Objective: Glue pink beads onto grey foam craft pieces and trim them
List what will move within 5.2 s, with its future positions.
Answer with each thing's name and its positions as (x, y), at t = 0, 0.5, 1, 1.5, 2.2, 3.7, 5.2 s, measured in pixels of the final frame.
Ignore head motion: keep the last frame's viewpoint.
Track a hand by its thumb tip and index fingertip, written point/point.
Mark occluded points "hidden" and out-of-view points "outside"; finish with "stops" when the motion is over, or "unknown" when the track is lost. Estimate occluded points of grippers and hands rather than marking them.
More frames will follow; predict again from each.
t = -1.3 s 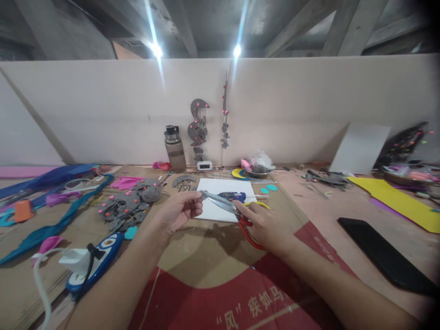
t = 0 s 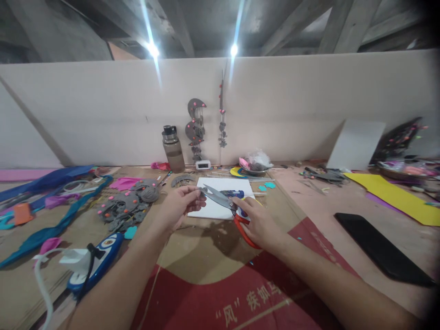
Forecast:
small grey foam piece: (202, 194) (204, 195) (206, 196) (203, 194) (206, 199) (208, 201) (208, 203)
left hand: (203, 193)/(201, 193) (209, 197)/(208, 197) (210, 199)/(210, 200) (204, 196)/(205, 194) (206, 200)/(210, 201) stops

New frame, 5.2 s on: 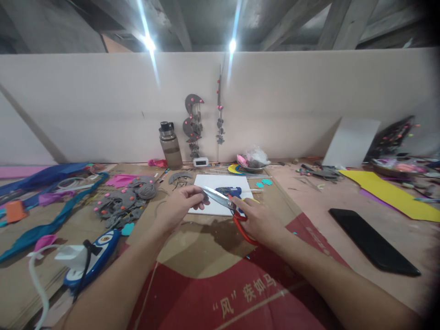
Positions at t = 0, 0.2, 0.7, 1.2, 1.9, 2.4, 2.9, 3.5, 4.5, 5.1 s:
small grey foam piece: (206, 199) (204, 192) stops
left hand: (206, 196)/(209, 200) (205, 192)/(207, 194) (203, 193)/(206, 192) (204, 195)/(206, 197) (205, 193)/(207, 195) (202, 199)/(206, 200) (203, 198)/(205, 202) (205, 193)/(206, 195) (203, 193)/(204, 192) (202, 195)/(205, 196)

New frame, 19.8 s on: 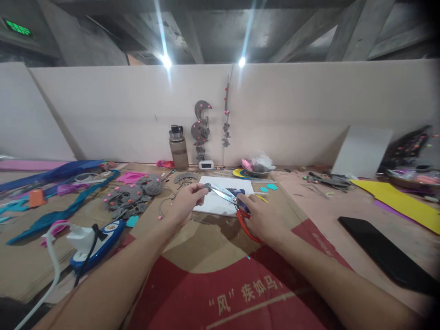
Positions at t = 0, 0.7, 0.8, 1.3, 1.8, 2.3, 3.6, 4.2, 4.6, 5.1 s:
small grey foam piece: (208, 187) (211, 194) (211, 195) (211, 193) (210, 195) (210, 188) (209, 190) stops

